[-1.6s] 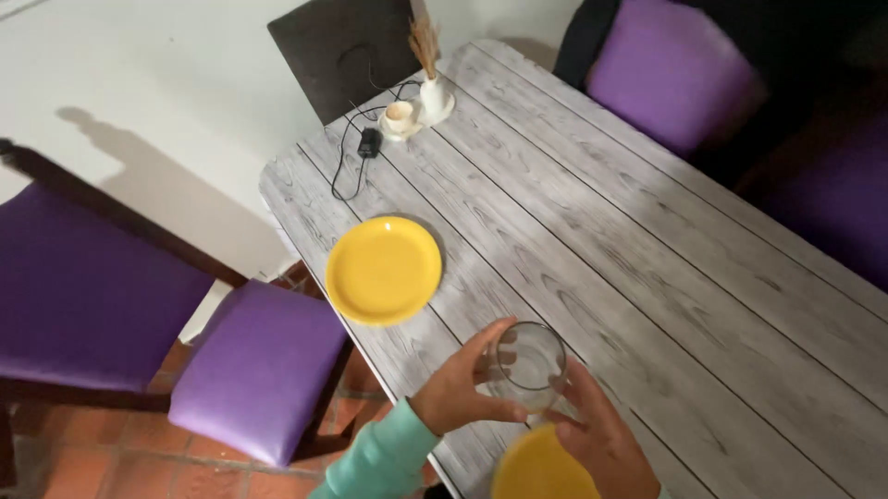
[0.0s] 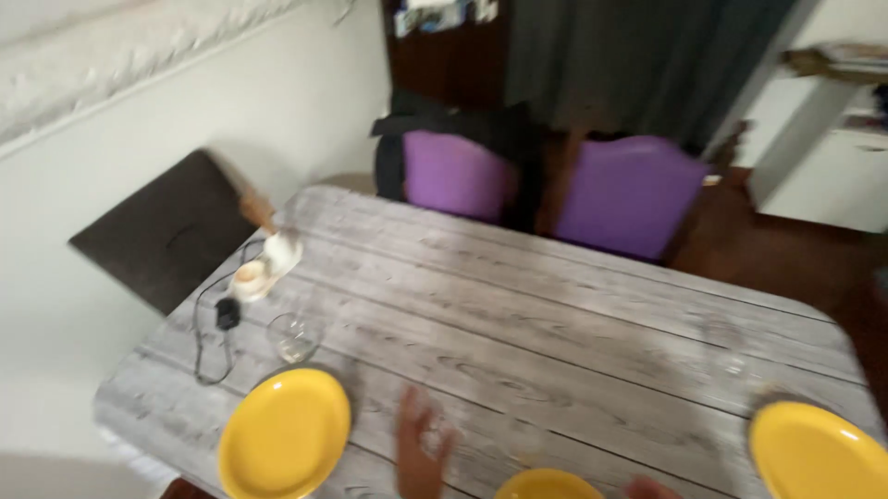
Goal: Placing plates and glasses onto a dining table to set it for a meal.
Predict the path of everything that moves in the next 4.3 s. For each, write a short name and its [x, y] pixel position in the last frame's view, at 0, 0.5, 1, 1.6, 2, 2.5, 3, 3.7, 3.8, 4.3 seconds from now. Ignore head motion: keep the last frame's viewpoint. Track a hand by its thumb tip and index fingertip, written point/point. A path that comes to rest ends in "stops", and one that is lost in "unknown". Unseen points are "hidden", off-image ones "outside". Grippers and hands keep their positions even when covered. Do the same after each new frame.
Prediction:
left hand: [455, 433]/[411, 394] outside outside unknown

